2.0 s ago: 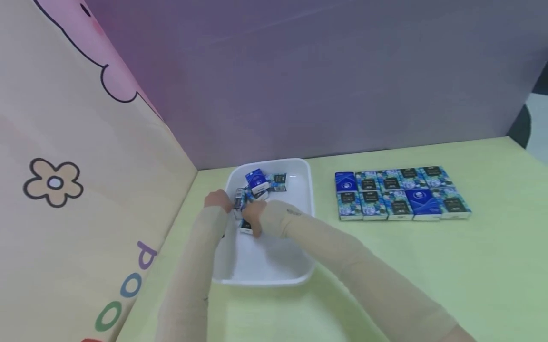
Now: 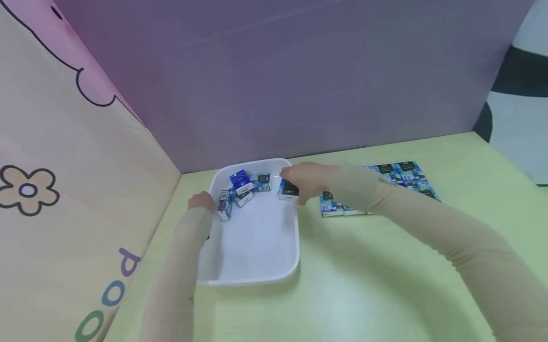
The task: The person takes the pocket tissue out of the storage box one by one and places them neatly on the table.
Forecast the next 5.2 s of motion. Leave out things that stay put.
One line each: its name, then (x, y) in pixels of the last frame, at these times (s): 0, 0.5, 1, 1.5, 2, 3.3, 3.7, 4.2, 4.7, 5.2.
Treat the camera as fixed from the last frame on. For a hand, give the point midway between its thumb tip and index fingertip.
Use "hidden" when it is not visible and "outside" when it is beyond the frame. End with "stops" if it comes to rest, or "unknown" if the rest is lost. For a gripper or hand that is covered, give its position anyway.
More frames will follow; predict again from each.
floral pocket tissue pack: (289, 188) (313, 205) (331, 232) (336, 236) (334, 230) stops
right hand: (290, 192) (311, 205) (330, 233) (332, 237) (332, 234) (325, 227) (284, 208) (226, 202) (222, 211) (229, 212)

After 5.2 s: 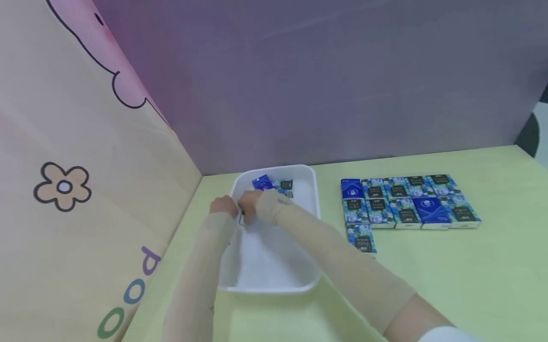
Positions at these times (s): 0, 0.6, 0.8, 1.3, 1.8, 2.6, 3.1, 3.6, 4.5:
floral pocket tissue pack: (242, 216) (243, 217) (244, 218) (246, 216) (251, 206) (285, 196) (338, 202) (376, 220) (403, 255)
right hand: (248, 217) (251, 217) (251, 218) (254, 217) (259, 207) (282, 192) (331, 201) (368, 218) (397, 254)

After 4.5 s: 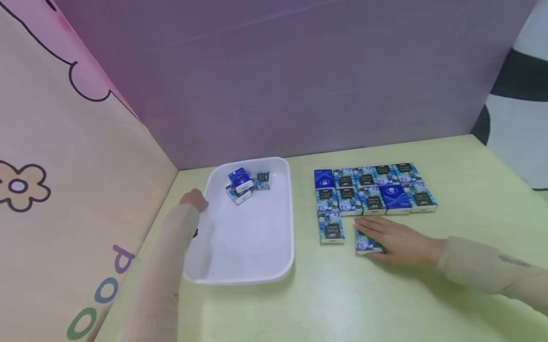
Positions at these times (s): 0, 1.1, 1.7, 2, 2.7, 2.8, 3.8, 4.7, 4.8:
floral pocket tissue pack: (367, 239) (354, 229) stops
right hand: (363, 239) (350, 229) (349, 230) (349, 229) (296, 204) (287, 199) (236, 186) (240, 190) (240, 190)

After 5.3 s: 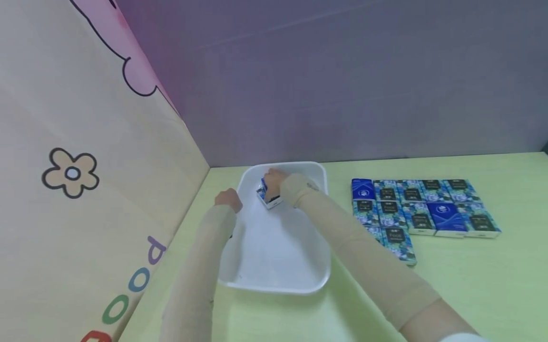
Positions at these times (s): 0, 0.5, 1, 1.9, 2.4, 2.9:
dark blue pocket tissue pack: (265, 185) (265, 187) (264, 187) (281, 175) (307, 173) (349, 179)
right hand: (269, 192) (271, 196) (270, 197) (285, 183) (308, 176) (348, 180)

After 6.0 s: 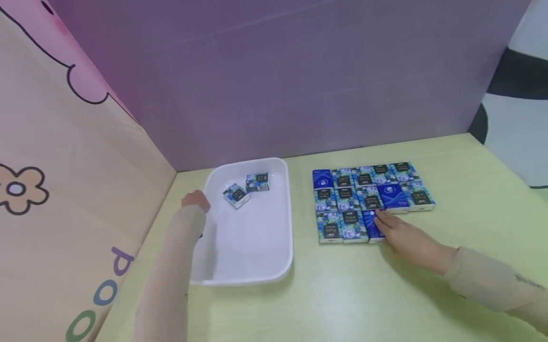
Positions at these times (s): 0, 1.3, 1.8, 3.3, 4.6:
right hand: (382, 231) (343, 217) (270, 196) (239, 202) (239, 206)

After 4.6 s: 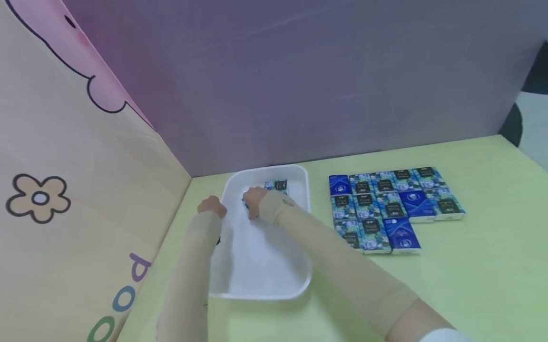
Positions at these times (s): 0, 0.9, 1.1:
floral pocket tissue pack: (248, 203) (257, 186) (265, 179)
right hand: (252, 212) (261, 194) (269, 187)

